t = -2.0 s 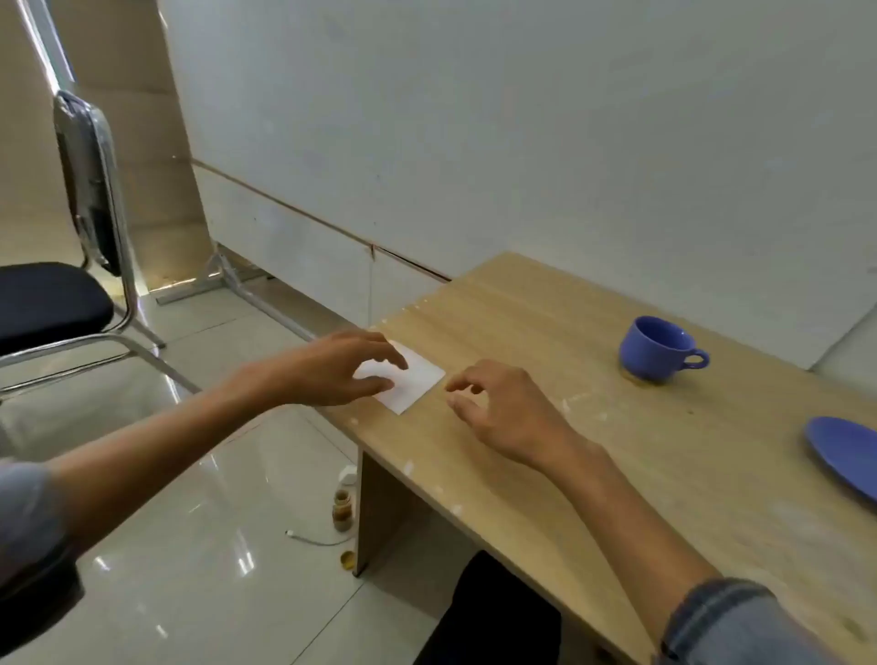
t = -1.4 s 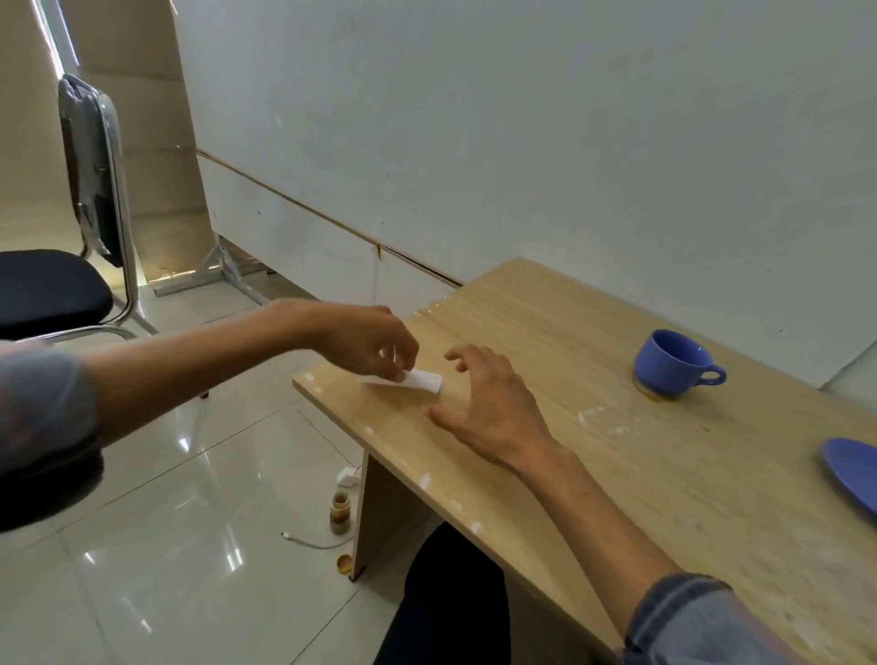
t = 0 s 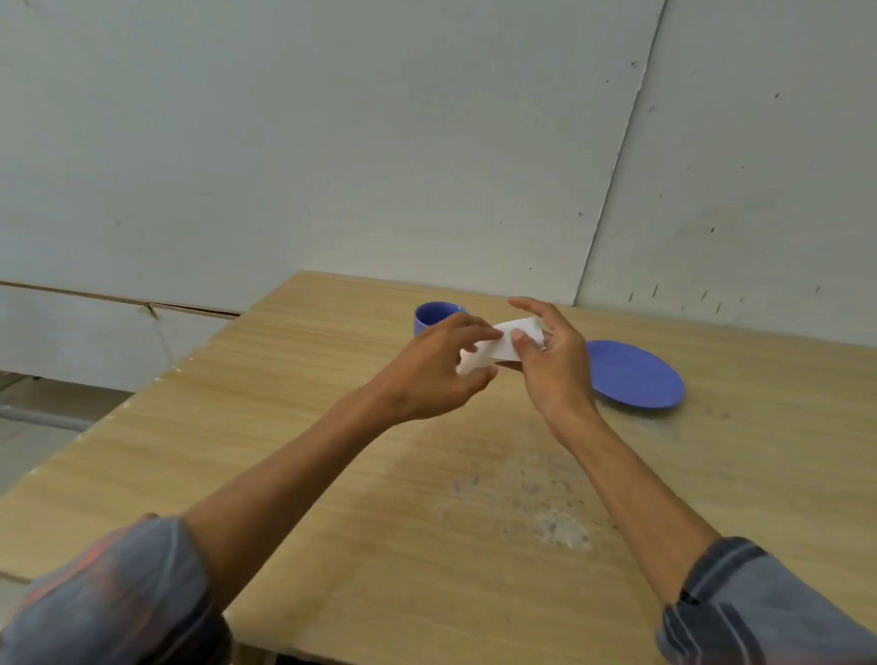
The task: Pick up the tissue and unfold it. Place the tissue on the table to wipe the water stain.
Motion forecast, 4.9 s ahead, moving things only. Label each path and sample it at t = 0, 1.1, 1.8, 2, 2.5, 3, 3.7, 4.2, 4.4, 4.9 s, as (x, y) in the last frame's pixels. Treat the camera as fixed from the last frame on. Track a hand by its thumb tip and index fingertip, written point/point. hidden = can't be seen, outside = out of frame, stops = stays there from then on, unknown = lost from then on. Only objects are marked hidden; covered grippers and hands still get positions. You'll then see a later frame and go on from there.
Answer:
white paper tissue: (504, 341) (486, 310) (374, 288) (356, 293) (360, 298) (412, 280) (472, 293) (493, 304) (474, 293) (456, 353)
blue cup: (436, 317) (441, 327) (324, 304) (309, 310) stops
left hand: (491, 366)/(502, 334) (447, 341)/(431, 301) (329, 319)/(322, 282) (310, 325)/(304, 288) (307, 327)/(297, 285) (404, 291)/(408, 272) (465, 268)/(468, 271) (429, 294)/(433, 296) (406, 334)/(411, 329) (404, 343)/(408, 339)
right hand: (520, 333)/(509, 298) (481, 324)/(471, 321) (365, 301)/(358, 302) (345, 306)/(341, 307) (366, 302)/(363, 292) (436, 278)/(424, 266) (491, 244)/(491, 246) (502, 280)/(488, 279) (491, 299)/(477, 292) (479, 371)/(452, 359)

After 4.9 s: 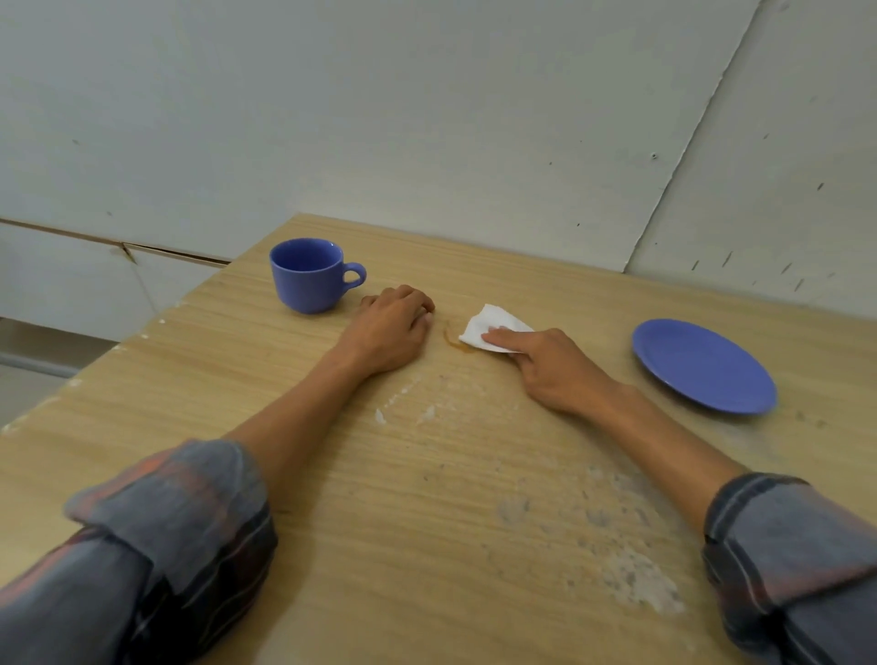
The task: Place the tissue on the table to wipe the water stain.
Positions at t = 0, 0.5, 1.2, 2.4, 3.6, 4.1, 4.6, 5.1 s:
white paper tissue: (492, 328) (544, 296) (495, 358) (509, 302) (469, 296) (449, 286) (464, 337) (470, 338)
left hand: (428, 312)/(431, 306) (426, 316)/(431, 308) (425, 314)/(431, 305) (483, 286)/(490, 272) (472, 290)/(475, 280) (431, 287)/(446, 280) (439, 352)/(467, 342) (445, 351)/(473, 344)
right hand: (520, 352)/(486, 335) (568, 280)/(544, 268) (535, 389)/(483, 367) (530, 288)/(514, 266) (486, 292)/(482, 275) (500, 334)/(510, 328) (517, 348)/(518, 333) (524, 348)/(520, 335)

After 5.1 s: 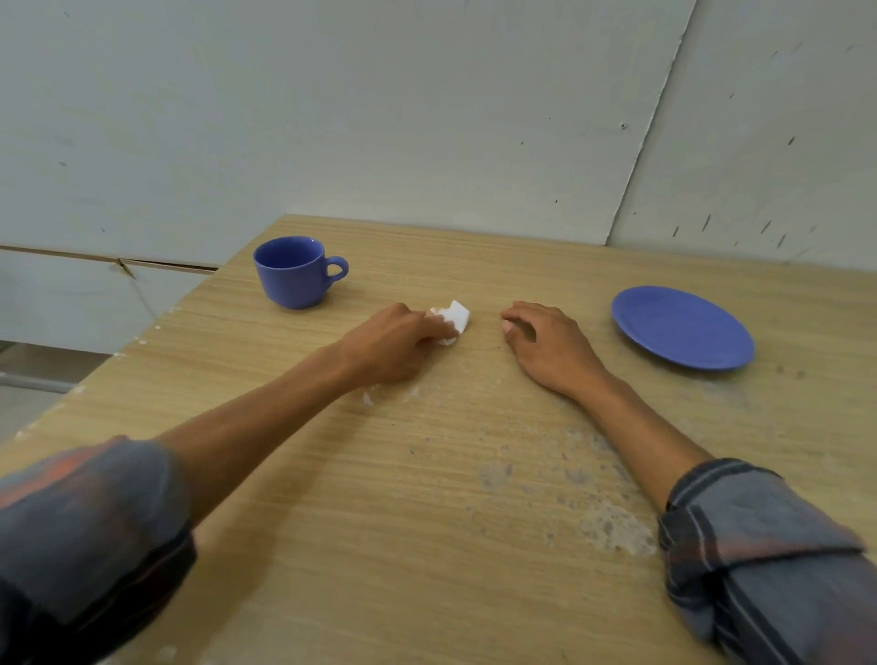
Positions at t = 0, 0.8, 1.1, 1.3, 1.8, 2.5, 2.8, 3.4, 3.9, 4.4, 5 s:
white paper tissue: (452, 319) (441, 291) (485, 298) (434, 287) (454, 313) (436, 316) (466, 322) (479, 314) (482, 322) (468, 281) (411, 307)
left hand: (428, 334)/(456, 325) (439, 305)/(435, 318) (486, 323)/(482, 327) (437, 300)/(435, 314) (449, 328)/(458, 328) (443, 336)/(445, 339) (472, 347)/(476, 325) (507, 350)/(483, 322) (508, 361)/(486, 344) (493, 301)/(470, 308) (421, 331)/(423, 329)
right hand: (505, 324)/(502, 313) (517, 324)/(517, 307) (516, 328)/(518, 307) (514, 329)/(518, 306) (522, 324)/(519, 308) stops

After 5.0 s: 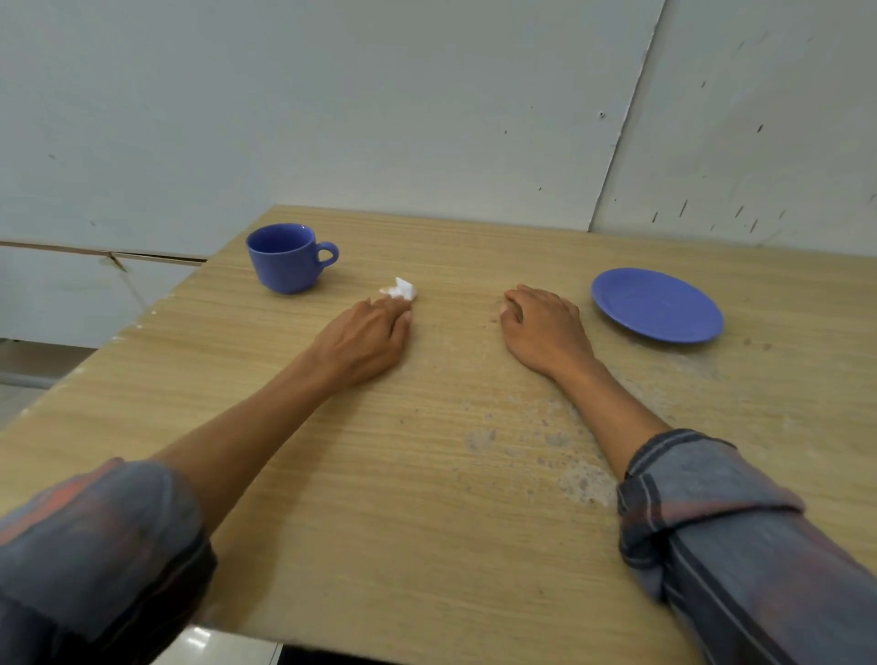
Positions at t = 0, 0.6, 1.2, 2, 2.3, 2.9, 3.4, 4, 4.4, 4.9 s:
white paper tissue: (400, 289) (419, 289) (467, 268) (463, 270) (461, 298) (444, 306) (423, 293) (439, 285) (452, 300) (453, 282)
left hand: (409, 312)/(412, 311) (430, 309)/(428, 309) (478, 289)/(467, 294) (474, 293)/(461, 299) (467, 323)/(465, 320) (397, 306)/(411, 303) (383, 298)/(394, 291) (375, 313)/(385, 288) (376, 315)/(386, 291) (404, 296)/(428, 281)
right hand: (507, 306)/(508, 293) (511, 305)/(507, 298) (511, 304)/(507, 296) (511, 306)/(506, 294) (500, 304)/(493, 281) (446, 310)/(442, 309) (435, 294)/(428, 293) (443, 288)/(438, 288) (455, 304)/(448, 302) (461, 292)/(453, 276)

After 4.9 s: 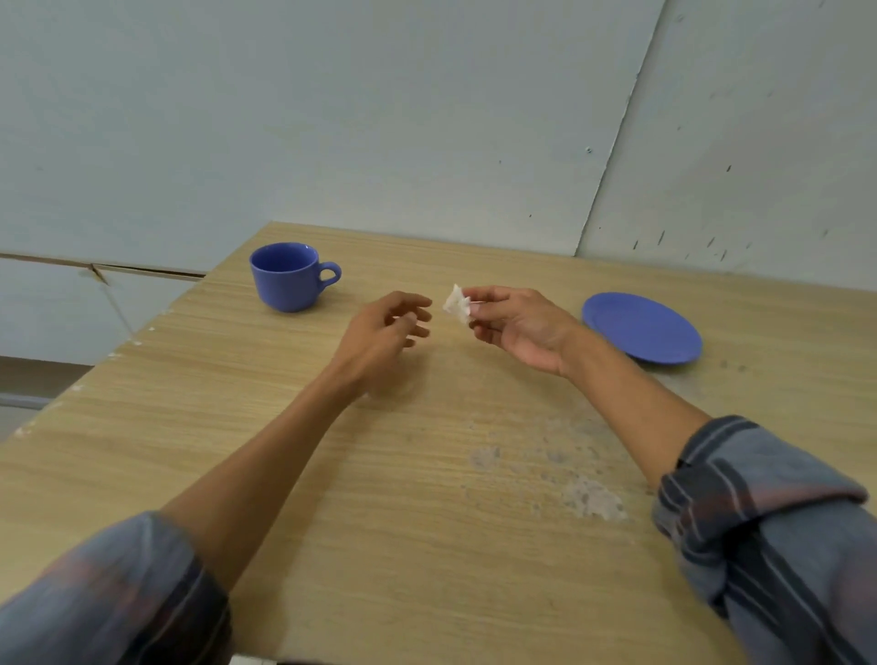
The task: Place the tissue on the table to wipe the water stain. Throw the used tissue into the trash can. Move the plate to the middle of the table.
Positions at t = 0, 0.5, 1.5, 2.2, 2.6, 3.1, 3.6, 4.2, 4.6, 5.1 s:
white paper tissue: (458, 304) (564, 268) outside outside outside outside hidden hidden hidden hidden
left hand: (409, 316)/(432, 303) (552, 271)/(553, 250) outside outside outside outside outside outside outside (611, 303)/(612, 303)
right hand: (465, 314)/(457, 298) (577, 282)/(583, 261) outside outside outside outside outside outside outside (728, 318)/(719, 329)

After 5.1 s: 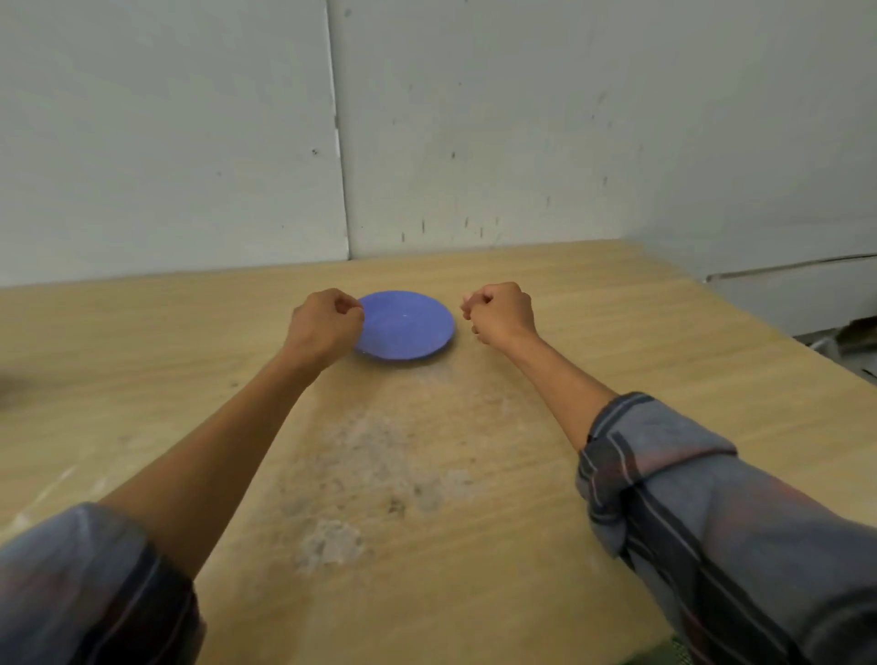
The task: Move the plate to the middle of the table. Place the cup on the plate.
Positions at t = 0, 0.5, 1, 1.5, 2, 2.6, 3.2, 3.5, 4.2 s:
blue cup: hidden outside outside outside outside outside outside outside (145, 316)
blue plate: (403, 325) (401, 325) (299, 330) (192, 349) (181, 354) (161, 358) stops
left hand: (352, 311)/(359, 308) (336, 327)/(348, 326) (216, 345)/(227, 327) (105, 369)/(119, 349) (99, 372)/(117, 359) outside outside outside (135, 327)/(116, 298)
right hand: (465, 298)/(459, 311) (455, 319)/(445, 317) (356, 318)/(342, 315) (258, 334)/(245, 330) (260, 332)/(247, 332) (15, 342)/(2, 347) outside outside (198, 306)/(189, 301)

